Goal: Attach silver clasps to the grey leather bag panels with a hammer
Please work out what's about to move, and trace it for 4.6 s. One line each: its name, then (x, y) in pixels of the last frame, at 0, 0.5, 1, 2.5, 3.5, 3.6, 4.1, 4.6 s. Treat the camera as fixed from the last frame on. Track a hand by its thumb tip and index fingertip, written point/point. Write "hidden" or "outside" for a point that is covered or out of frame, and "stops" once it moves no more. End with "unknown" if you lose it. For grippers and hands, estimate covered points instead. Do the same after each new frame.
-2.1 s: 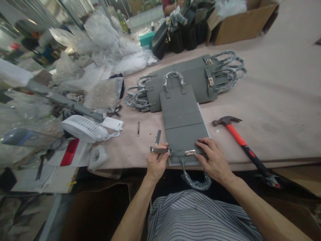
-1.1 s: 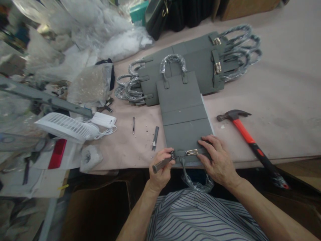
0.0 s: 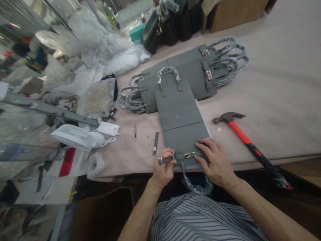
claw hammer with orange and black handle: (249, 144) (249, 142) (248, 145) hidden (253, 149) stops
silver two-pronged punch tool: (167, 159) (169, 155) (171, 156) (172, 157) (162, 159) (164, 161) (172, 160) (194, 143)
left hand: (174, 160)/(174, 157) (174, 158)/(176, 157) (175, 158)/(176, 157) (175, 159)/(178, 159) (172, 160)/(173, 158) (173, 162)/(174, 160) (179, 158)/(177, 155) (206, 149)/(203, 146)
right hand: (198, 156)/(196, 145) (239, 145)/(242, 137) (248, 149)/(250, 147) unknown

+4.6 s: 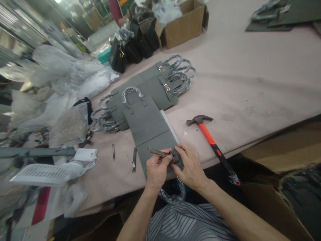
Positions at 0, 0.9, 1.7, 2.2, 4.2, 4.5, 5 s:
claw hammer with orange and black handle: (213, 144) (213, 144) (214, 147) (213, 146) (237, 188) (236, 154) (213, 146)
silver two-pronged punch tool: (160, 153) (169, 161) (167, 161) (171, 159) (175, 160) stops
left hand: (170, 155)/(169, 152) (174, 159)/(174, 157) (173, 159)/(173, 158) (175, 160)/(176, 158) (176, 160)/(180, 160) (176, 160)/(180, 160) (176, 160)/(179, 156)
right hand: (174, 163)/(174, 147) (176, 162)/(175, 148) (221, 167)/(221, 161) (218, 158)/(216, 150) (260, 217)/(266, 211) (235, 161)/(245, 174) (184, 164)/(177, 151)

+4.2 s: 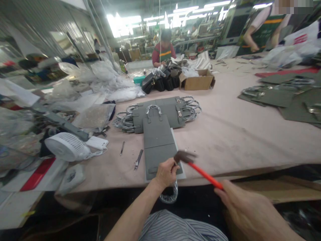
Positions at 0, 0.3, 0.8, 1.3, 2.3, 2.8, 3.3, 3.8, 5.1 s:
claw hammer with orange and black handle: (217, 184) (220, 169) (205, 165) stops
silver two-pronged punch tool: (176, 164) (176, 162) (176, 162) (130, 146) (118, 159) stops
left hand: (176, 166)/(178, 166) (176, 165)/(179, 165) (176, 165)/(179, 163) (135, 149)/(134, 154) (146, 171)/(149, 167) (152, 170)/(154, 172) (147, 172)/(154, 174) (147, 178)/(155, 175) (140, 159)/(137, 159)
right hand: (225, 189)/(231, 196) (218, 170)/(224, 182) (180, 172)/(177, 160) (179, 173)/(176, 160) (178, 169)/(174, 165) (176, 166)/(173, 166) (180, 164)/(176, 165) (180, 167)/(173, 171) (173, 166)/(169, 160)

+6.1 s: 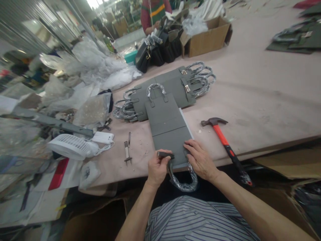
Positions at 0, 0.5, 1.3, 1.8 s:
right hand: (188, 154)/(182, 146) (189, 154)/(182, 146) (189, 154)/(183, 146) (194, 153)/(189, 144)

